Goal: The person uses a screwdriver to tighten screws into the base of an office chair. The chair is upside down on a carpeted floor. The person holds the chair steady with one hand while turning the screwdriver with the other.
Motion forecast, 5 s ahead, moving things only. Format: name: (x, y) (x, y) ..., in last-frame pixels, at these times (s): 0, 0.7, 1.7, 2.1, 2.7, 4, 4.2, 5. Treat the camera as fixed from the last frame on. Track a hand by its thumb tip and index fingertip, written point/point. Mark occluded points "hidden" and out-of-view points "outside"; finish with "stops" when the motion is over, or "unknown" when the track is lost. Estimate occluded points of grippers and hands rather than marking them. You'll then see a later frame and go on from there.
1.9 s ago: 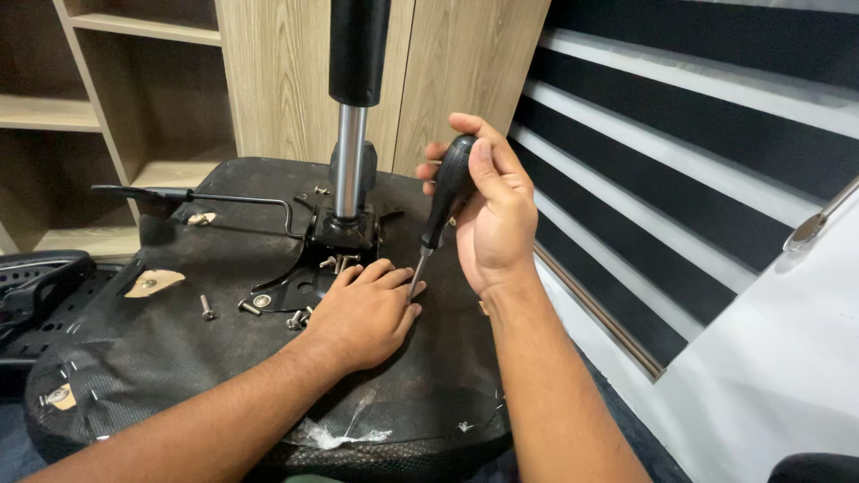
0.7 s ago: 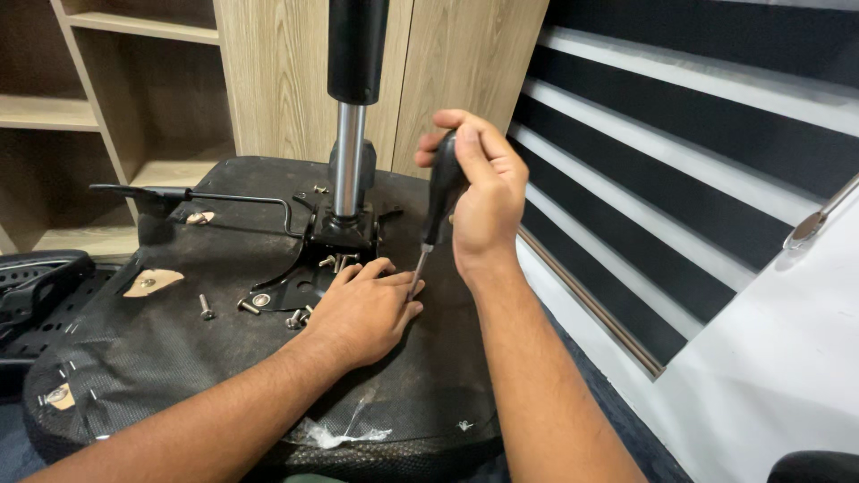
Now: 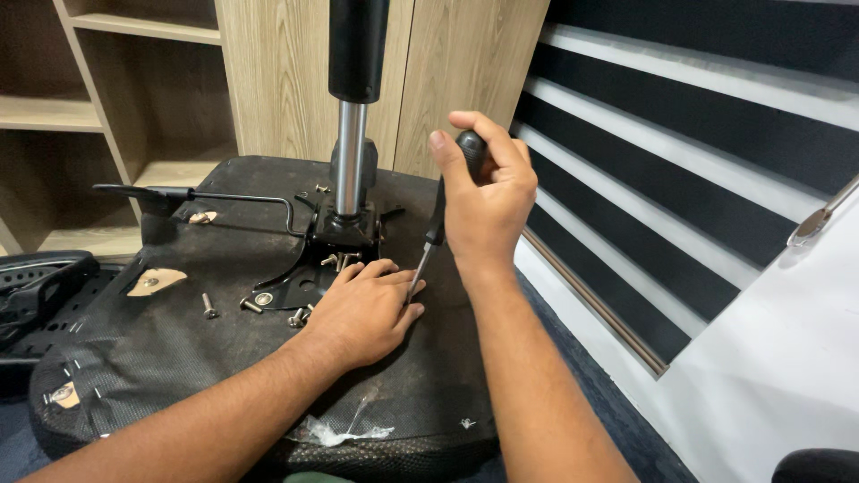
black-handled screwdriver: (439, 213) (422, 211) (436, 212) (427, 214) (439, 214) (440, 220) (441, 209) (436, 211)
left hand: (418, 310)/(416, 284) (418, 311)/(416, 283) (422, 309)/(415, 282) (424, 311)/(415, 287) (433, 327)/(412, 277) (420, 300)/(412, 275) stops
right hand: (434, 136)/(453, 118) (445, 125)/(416, 120) (443, 129)/(435, 123) (463, 125)/(420, 127) (480, 126)/(448, 134) (471, 120)/(455, 149) (466, 120)/(444, 143) (447, 124)/(437, 128)

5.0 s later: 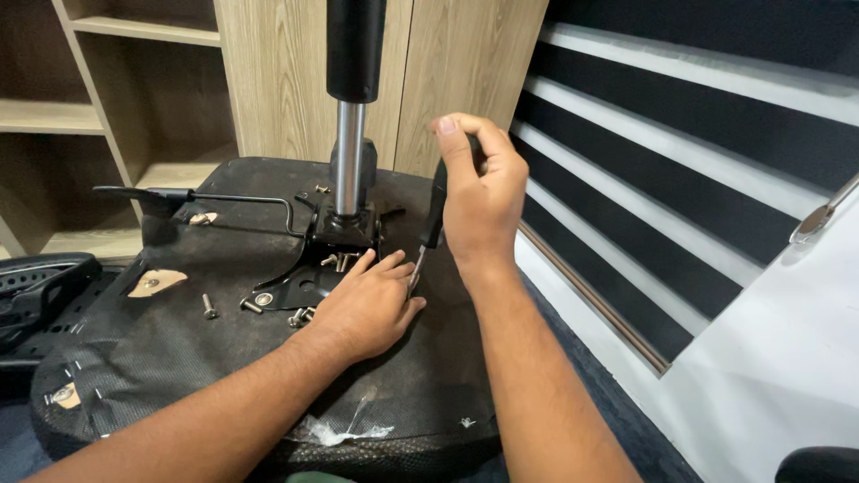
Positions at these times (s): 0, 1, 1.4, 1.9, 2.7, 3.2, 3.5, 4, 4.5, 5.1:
right hand: (447, 125)/(437, 129) (457, 120)/(427, 128) (458, 120)/(434, 143) (456, 117)/(426, 127) (474, 119)/(437, 125) (464, 119)/(439, 116) (460, 114)/(438, 128) (484, 118)/(448, 128) (491, 121)/(459, 124) (471, 119)/(439, 120)

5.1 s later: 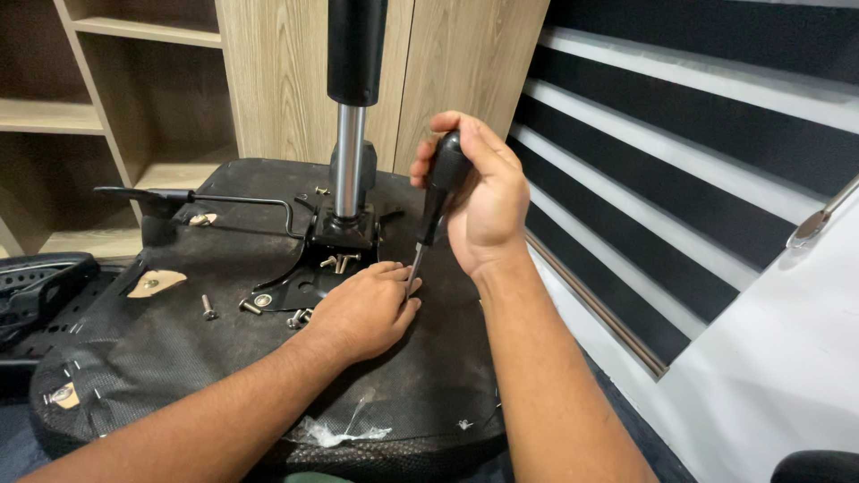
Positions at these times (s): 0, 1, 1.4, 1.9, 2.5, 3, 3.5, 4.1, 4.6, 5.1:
right hand: (468, 120)/(436, 121) (453, 121)/(438, 125) (450, 115)/(439, 119) (438, 114)/(421, 121) (451, 114)/(431, 125) (470, 125)/(439, 131) (454, 121)/(418, 122) (466, 120)/(426, 120) (465, 126)/(439, 135) (452, 119)/(427, 116)

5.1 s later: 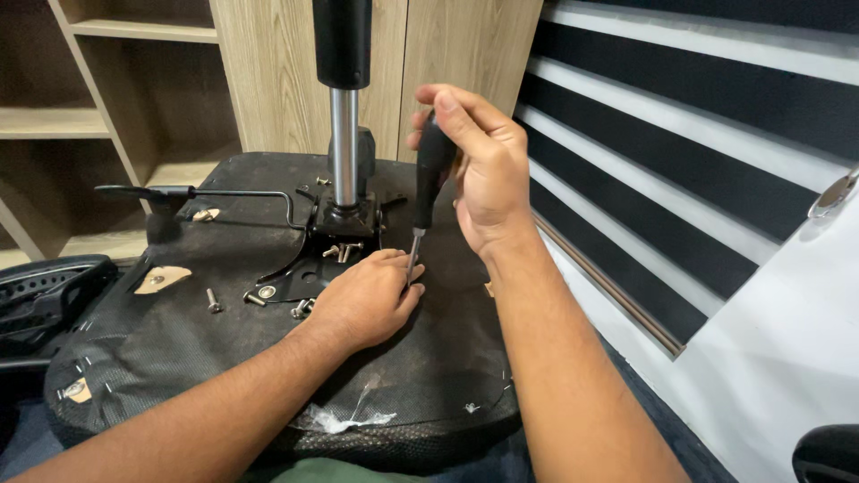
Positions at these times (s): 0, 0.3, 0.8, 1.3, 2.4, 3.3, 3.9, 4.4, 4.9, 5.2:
right hand: (445, 97)/(421, 95) (422, 93)/(417, 96) (452, 85)/(420, 102) (464, 97)/(430, 101) (447, 98)/(419, 93) (414, 97)/(413, 103) (422, 102)/(420, 109) (457, 100)/(444, 102) (457, 92)/(419, 95) (408, 111)/(420, 108)

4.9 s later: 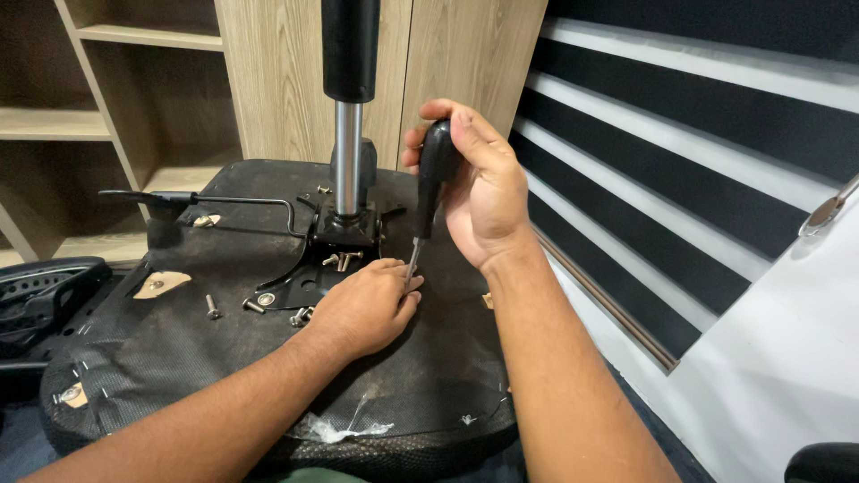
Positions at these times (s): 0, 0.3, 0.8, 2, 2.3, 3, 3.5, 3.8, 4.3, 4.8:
black-handled screwdriver: (427, 203) (430, 205) (437, 204) (440, 204) (437, 203) (441, 205) (447, 204) (448, 203) (434, 200) (432, 200)
right hand: (461, 107)/(424, 109) (414, 124)/(425, 121) (433, 116)/(435, 111) (456, 134)/(446, 114) (432, 127)/(442, 128) (446, 122)/(447, 126) (447, 116)/(452, 131) (479, 105)/(460, 119) (444, 119)/(437, 101) (426, 120)/(428, 121)

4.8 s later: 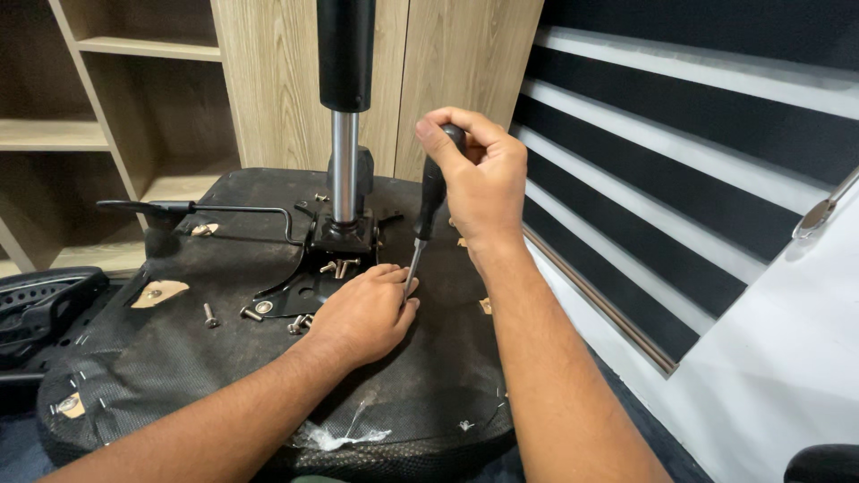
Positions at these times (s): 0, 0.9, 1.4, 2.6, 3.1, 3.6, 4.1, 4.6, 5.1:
right hand: (422, 128)/(424, 129) (468, 117)/(436, 114) (464, 119)/(445, 119) (426, 125)/(427, 126) (447, 111)/(439, 119) (493, 113)/(457, 117) (495, 117)/(460, 117) (460, 119)/(439, 117) (437, 123)/(439, 123)

